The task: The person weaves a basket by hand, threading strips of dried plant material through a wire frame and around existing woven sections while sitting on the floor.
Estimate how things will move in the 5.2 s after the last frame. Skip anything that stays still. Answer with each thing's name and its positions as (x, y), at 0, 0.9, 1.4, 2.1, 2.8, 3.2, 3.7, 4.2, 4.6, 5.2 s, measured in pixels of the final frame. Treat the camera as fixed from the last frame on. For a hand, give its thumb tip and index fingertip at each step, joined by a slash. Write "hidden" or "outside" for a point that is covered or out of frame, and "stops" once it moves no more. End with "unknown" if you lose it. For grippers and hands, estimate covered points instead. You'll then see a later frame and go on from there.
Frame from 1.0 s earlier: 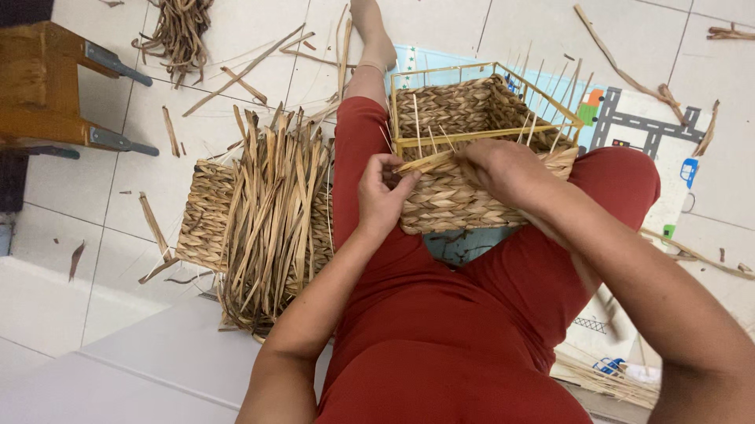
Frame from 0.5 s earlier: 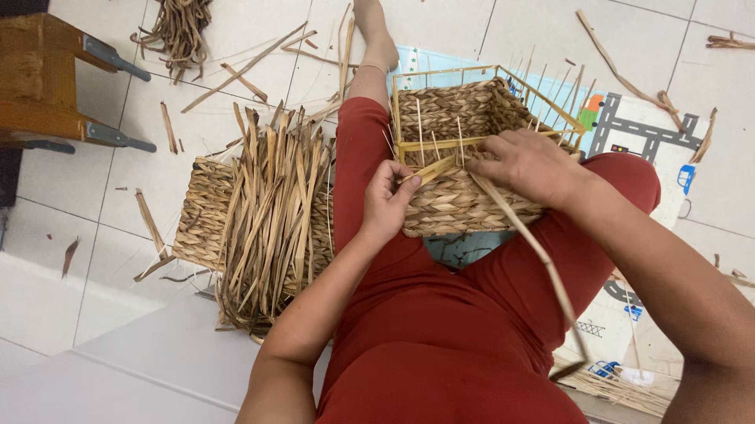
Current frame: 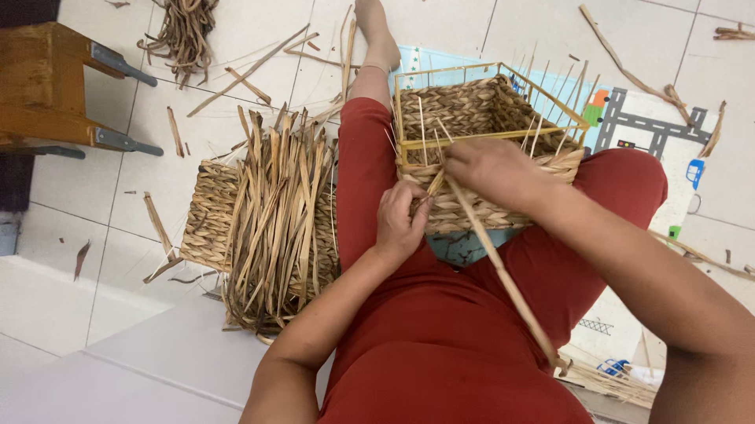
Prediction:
long bent dried plant strip: (499, 266) (491, 261) (521, 243) (317, 238) (313, 232) (292, 270) (296, 266) (342, 245) (346, 241) (263, 268)
short dried plant strip: (434, 185) (449, 202) (446, 194) (442, 182) (415, 152) (429, 154) (420, 157) hidden hidden hidden
long flat dried plant strip: hidden hidden hidden hidden hidden hidden hidden (306, 173) (311, 163) (360, 156)
left hand: (430, 202)/(424, 201) (443, 171)/(445, 160) (455, 213)/(468, 206) (409, 189)/(404, 180) (412, 158)/(412, 153) (427, 172)/(429, 163) (413, 168)/(407, 166) (310, 185)/(305, 190) (318, 187)/(307, 183) (317, 192)/(318, 179)
right hand: (462, 180)/(456, 171) (464, 177)/(460, 165) (444, 159)/(453, 153) (447, 152)/(448, 153) (424, 162)/(437, 157) (435, 164)/(437, 157) (431, 151)/(436, 156) (461, 151)/(462, 140) (462, 153)/(459, 147) (464, 111)/(457, 106)

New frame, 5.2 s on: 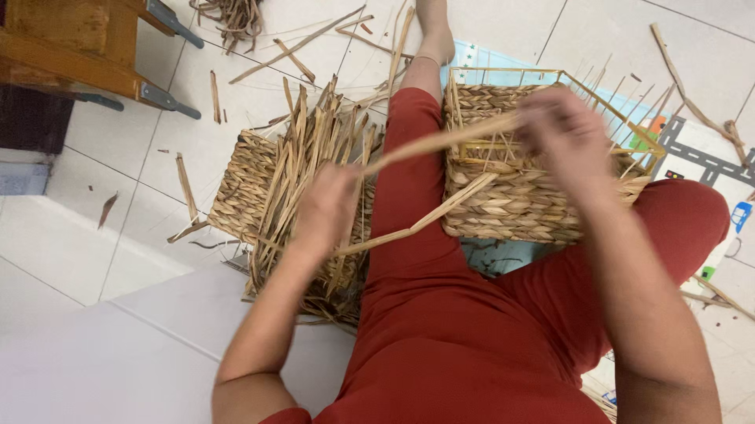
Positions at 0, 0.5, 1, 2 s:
long flat dried plant strip: (407, 151) (374, 177) (375, 185) (370, 196)
left hand: (357, 180)/(360, 168) (465, 173)/(468, 161) (475, 177)/(474, 164) (455, 190)/(458, 174)
right hand: (524, 119)/(517, 113) (503, 157)/(507, 146) (483, 191)/(484, 183) (478, 156)/(477, 155)

